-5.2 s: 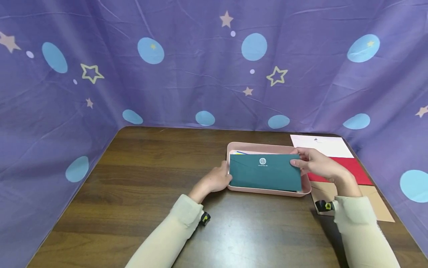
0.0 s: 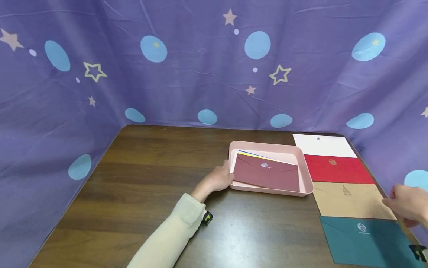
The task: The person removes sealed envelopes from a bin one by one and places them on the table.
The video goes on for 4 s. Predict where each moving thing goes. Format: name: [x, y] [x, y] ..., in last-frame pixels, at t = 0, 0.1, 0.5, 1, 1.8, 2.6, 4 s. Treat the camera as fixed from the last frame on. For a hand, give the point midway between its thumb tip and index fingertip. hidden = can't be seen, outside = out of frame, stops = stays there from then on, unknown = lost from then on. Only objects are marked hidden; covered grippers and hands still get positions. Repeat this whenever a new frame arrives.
left hand: [226, 169] [225, 169] [225, 169] [225, 169] [225, 169] [227, 156] [243, 164]

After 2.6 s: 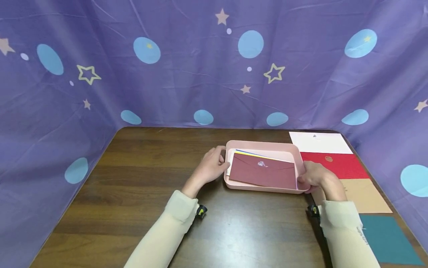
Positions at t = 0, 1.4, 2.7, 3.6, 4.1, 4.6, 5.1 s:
maroon envelope: [263, 171] [264, 173] [267, 172] [269, 172] [260, 160] [231, 134] [202, 127]
left hand: [223, 156] [239, 163] [236, 160] [238, 170] [232, 157] [205, 131] [177, 125]

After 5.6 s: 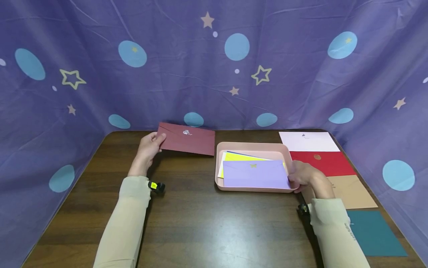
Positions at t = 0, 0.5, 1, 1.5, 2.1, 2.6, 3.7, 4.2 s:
left hand: [160, 134] [162, 137] [162, 138] [165, 142] [168, 142] [169, 142] [189, 135] [220, 153]

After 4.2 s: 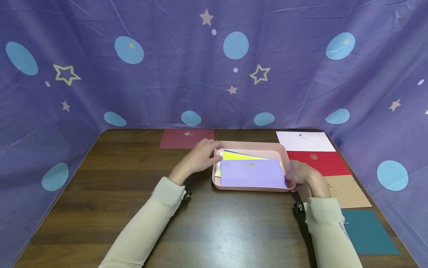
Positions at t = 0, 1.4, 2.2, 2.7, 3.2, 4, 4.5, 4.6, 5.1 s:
lavender butterfly envelope: [252, 173] [253, 172] [254, 171] [254, 170] [249, 160] [221, 136] [206, 132] [202, 132] [182, 135]
left hand: [218, 152] [223, 162] [223, 163] [225, 163] [218, 153] [191, 128] [174, 125] [171, 125] [152, 128]

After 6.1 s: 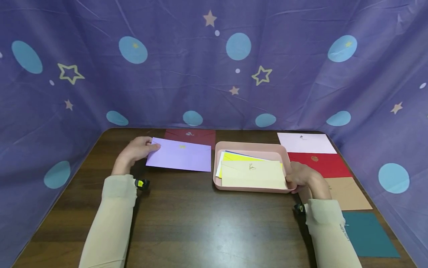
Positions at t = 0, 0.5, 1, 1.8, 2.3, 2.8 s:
left hand: [150, 147] [156, 150] [157, 153] stops

